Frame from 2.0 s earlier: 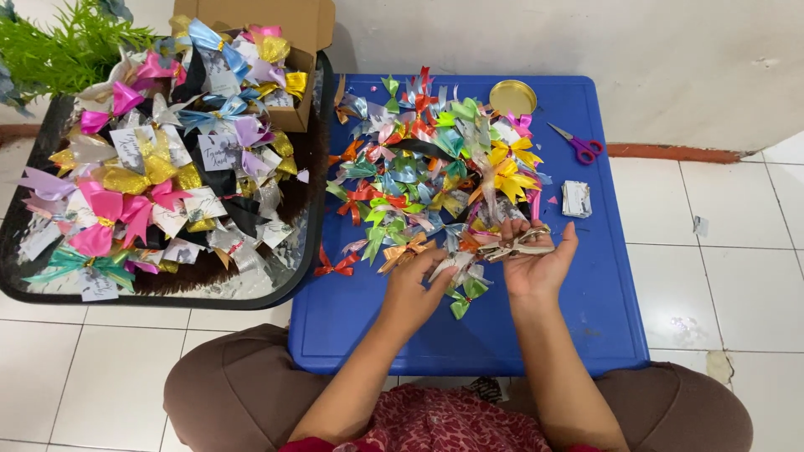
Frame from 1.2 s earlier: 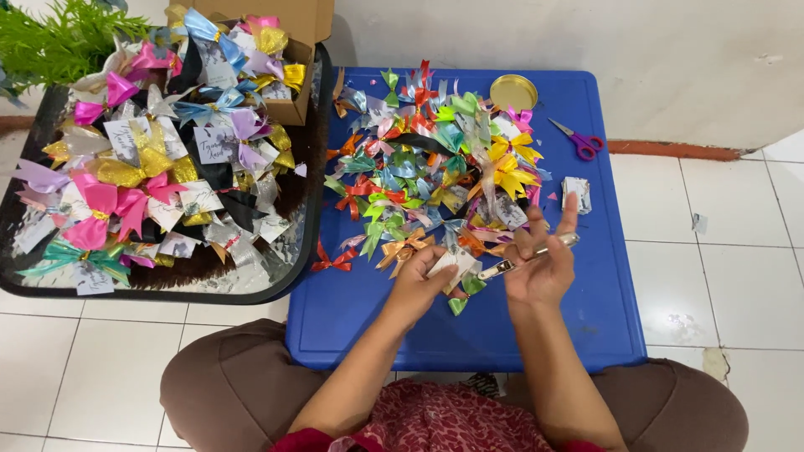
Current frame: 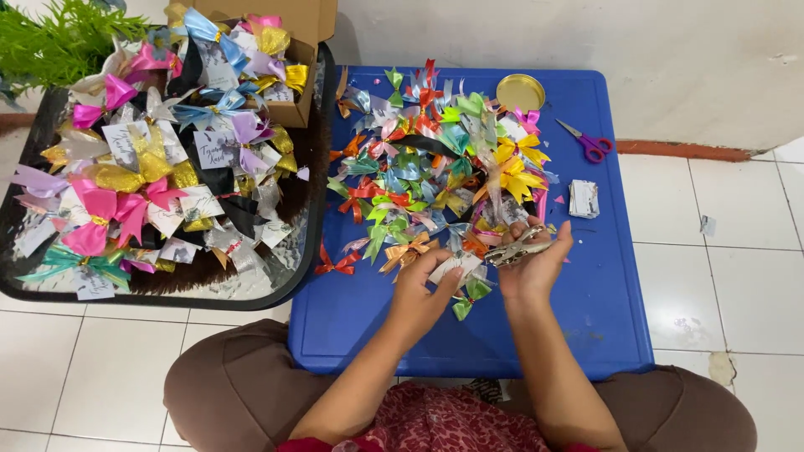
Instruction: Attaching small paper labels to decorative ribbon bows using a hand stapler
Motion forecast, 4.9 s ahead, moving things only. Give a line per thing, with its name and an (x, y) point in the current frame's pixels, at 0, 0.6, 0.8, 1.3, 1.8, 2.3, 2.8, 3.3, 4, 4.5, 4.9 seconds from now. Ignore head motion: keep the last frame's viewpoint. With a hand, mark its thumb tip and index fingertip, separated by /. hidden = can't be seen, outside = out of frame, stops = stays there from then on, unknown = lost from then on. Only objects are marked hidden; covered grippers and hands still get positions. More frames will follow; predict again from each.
metal plier-style hand punch: (520, 246) (512, 247) (505, 245) (505, 246) (504, 246) (489, 245) (477, 222) (472, 228) (480, 237) (479, 237) (487, 217)
left hand: (459, 268)/(460, 263) (456, 270)/(461, 261) (456, 268)/(461, 260) (457, 267)/(458, 260) (455, 268)/(458, 259) (458, 269)/(442, 231) (472, 259)/(470, 246) (497, 261)/(481, 196) (501, 259)/(491, 208) (504, 261)/(486, 225) (485, 272)/(481, 203)
right hand: (575, 222)/(536, 218) (568, 224)/(531, 220) (562, 222)/(532, 218) (557, 221)/(535, 221) (556, 220)/(538, 221) (514, 207)/(511, 211) (453, 220)/(469, 206) (443, 237)/(461, 219) (450, 243)/(467, 229) (448, 247)/(467, 232) (465, 205)/(481, 205)

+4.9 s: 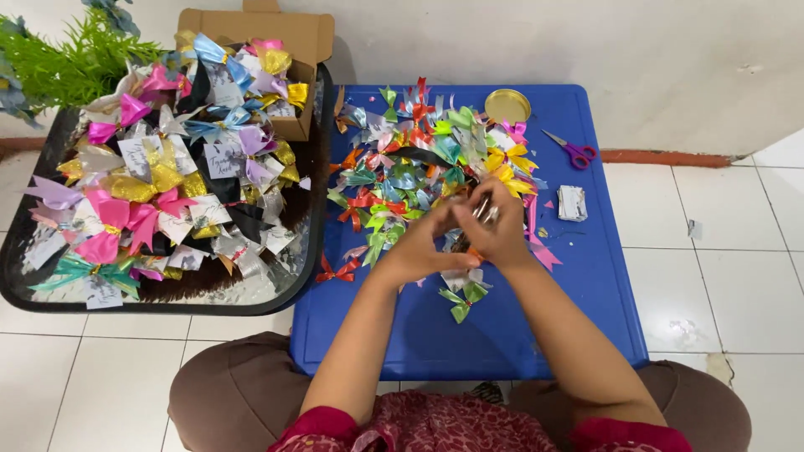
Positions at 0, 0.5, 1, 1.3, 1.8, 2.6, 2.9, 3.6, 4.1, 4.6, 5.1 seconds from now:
metal plier-style hand punch: (477, 216) (483, 212) (469, 262) (469, 258) (455, 259) (463, 265) (470, 255) (471, 228) (469, 239) (445, 250) (434, 250)
small paper label with yellowish print: hidden hidden hidden (419, 245) (415, 248) (421, 251) (447, 231) (471, 192) (452, 201) (415, 219) (406, 223)
left hand: (478, 267)/(471, 203) (470, 250)/(466, 240) (460, 275)/(447, 267) (423, 255)/(404, 220) (419, 254)/(419, 248) (426, 259)/(426, 256) (498, 307)/(461, 244) (498, 262)/(468, 237) (464, 240)/(424, 210) (426, 227)/(427, 243) (414, 226)/(418, 250)
right hand: (456, 205)/(472, 205) (460, 204)/(479, 190) (465, 278)/(466, 258) (467, 269)/(473, 257) (458, 266)/(463, 258) (456, 270)/(467, 268) (451, 262)/(466, 274) (457, 231)/(461, 247) (445, 246)/(459, 260) (428, 263)/(437, 268) (430, 269)/(440, 276)

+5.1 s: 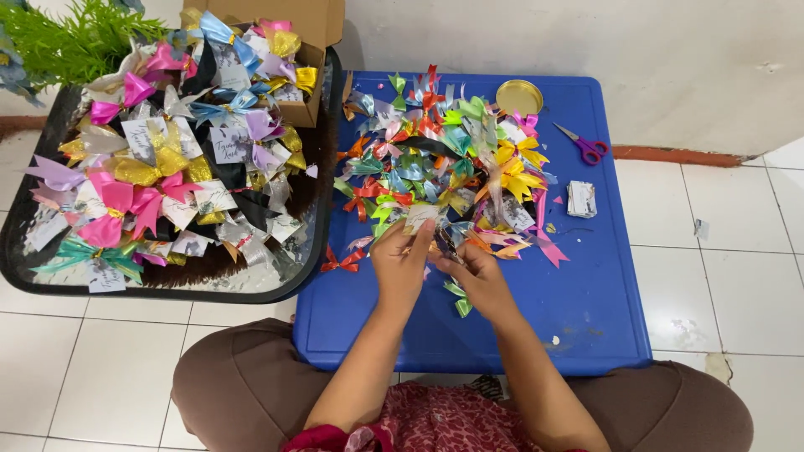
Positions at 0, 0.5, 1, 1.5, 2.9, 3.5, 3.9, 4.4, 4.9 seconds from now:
metal plier-style hand punch: (446, 245) (443, 245) (455, 248) (456, 234) (403, 244) (402, 243) (424, 245) (455, 266) (451, 266)
small paper label with yellowish print: (422, 217) (418, 213) (447, 220) (456, 196) hidden hidden (424, 216) (471, 238) (538, 213)
left hand: (430, 220)/(433, 245) (424, 216)/(423, 247) (444, 230)/(440, 212) (459, 259)/(450, 266) (414, 229)/(434, 249) (429, 231)/(432, 264) (450, 257)/(443, 272) (466, 274)/(450, 282) (461, 274)/(444, 271)
right hand: (441, 264)/(451, 271) (442, 258)/(445, 279) (465, 244)/(463, 276) (457, 243)/(454, 258) (447, 254)/(431, 250) (440, 260)/(424, 250) (455, 255)/(447, 238) (478, 244)/(474, 253) (542, 219)/(535, 228)

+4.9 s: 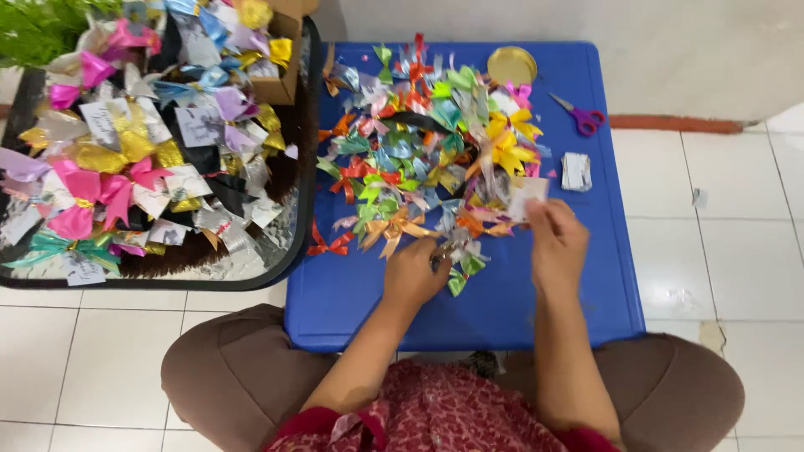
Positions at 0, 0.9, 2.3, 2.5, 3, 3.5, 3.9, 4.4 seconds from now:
metal plier-style hand punch: (441, 254) (410, 235) (447, 226) (448, 224) (439, 218) (541, 208) (547, 214) (542, 215)
small paper label with yellowish print: (528, 197) (444, 214) stops
left hand: (451, 261)/(434, 259) (429, 234)/(438, 234) (450, 249)/(438, 253) (451, 245)/(437, 255) (436, 238)/(446, 231) (450, 256)/(440, 243) (454, 261)/(441, 255) (457, 260)/(447, 256)
right hand: (531, 203)/(525, 213) (434, 285)/(432, 244) (451, 260)/(451, 253) (444, 257)/(453, 249) (450, 242)/(441, 225) (544, 203)/(525, 211) (515, 219)/(522, 225) (500, 227)/(509, 246)

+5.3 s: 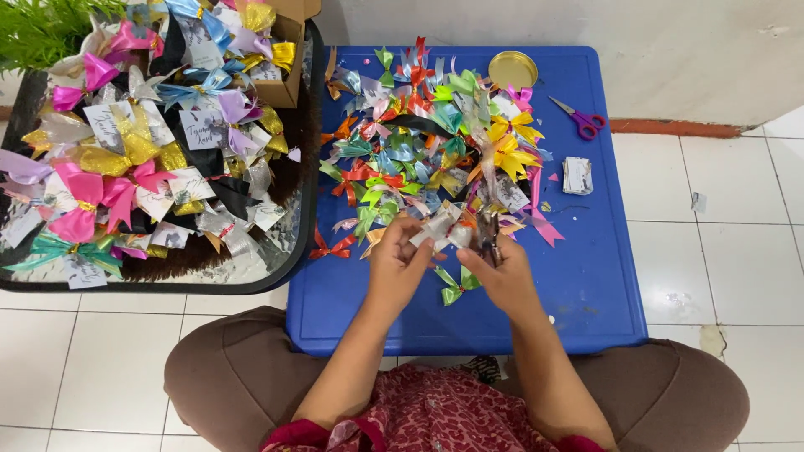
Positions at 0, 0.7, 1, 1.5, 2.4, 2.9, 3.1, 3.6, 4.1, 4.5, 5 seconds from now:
metal plier-style hand punch: (487, 236) (531, 216) (508, 226) (482, 226) (513, 221) (684, 194) (655, 200) (637, 201) (630, 202) stops
small paper label with yellowish print: (445, 216) (445, 216) (445, 216) (454, 228) (468, 251) (561, 139) (559, 142) (554, 147) stops
silver-white ribbon bow: (443, 229) (407, 212) (416, 205) stops
left hand: (428, 243)/(422, 226) (395, 220)/(387, 206) (409, 222)/(393, 201) (441, 220)/(437, 226) (450, 242)/(465, 236) (560, 147)/(547, 147) (582, 153)/(590, 141) (584, 207)/(571, 170) (570, 195)/(578, 163) (573, 180)/(582, 157) (587, 168)/(586, 163)
right hand: (462, 254)/(468, 257) (507, 233)/(514, 234) (495, 247)/(505, 245) (467, 251)/(470, 248) (480, 249)/(483, 239) (637, 211)/(637, 214) (615, 218)/(617, 223) (601, 219)/(604, 223) (594, 218)/(595, 224) stops

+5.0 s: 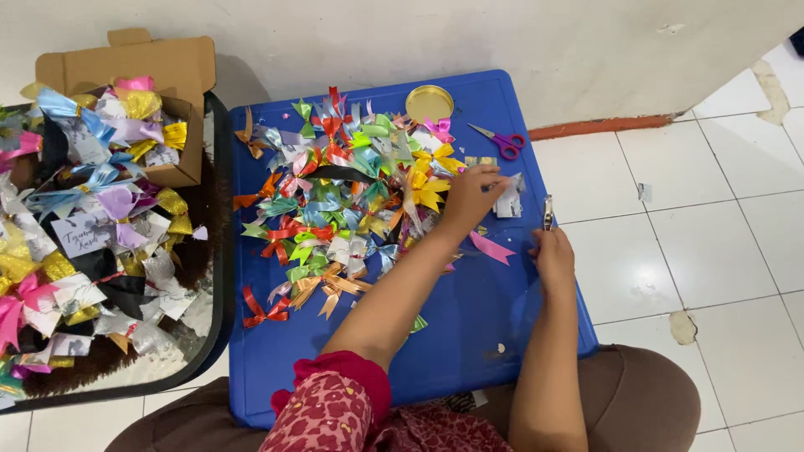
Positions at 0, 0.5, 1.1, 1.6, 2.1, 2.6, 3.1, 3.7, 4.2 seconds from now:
metal plier-style hand punch: (548, 218) (510, 234) (394, 287) (478, 260) (442, 296) stops
small white label with grey photo: (509, 186) (482, 214) (375, 282) (366, 320) (395, 289) (457, 247) (421, 269) (403, 326) (408, 276)
light green ribbon bow: (418, 323) (418, 323) (418, 323) (418, 323) (418, 323) (418, 323) (418, 323) (405, 319) (412, 243)
left hand: (510, 184)/(509, 179) (459, 207)/(460, 202) (352, 276)/(354, 274) (364, 325)/(366, 322) (382, 331)/(380, 315) (262, 322)/(263, 306) (304, 313)/(279, 287) (322, 288)/(309, 280) (350, 315)/(335, 290)
right hand: (537, 229)/(534, 238) (492, 228)/(496, 235) (429, 260)/(428, 271) (491, 255)/(508, 243) (401, 276)/(401, 277) (455, 257)/(454, 256) (424, 281)/(428, 266) (407, 332)/(408, 320) (407, 287)/(414, 273)

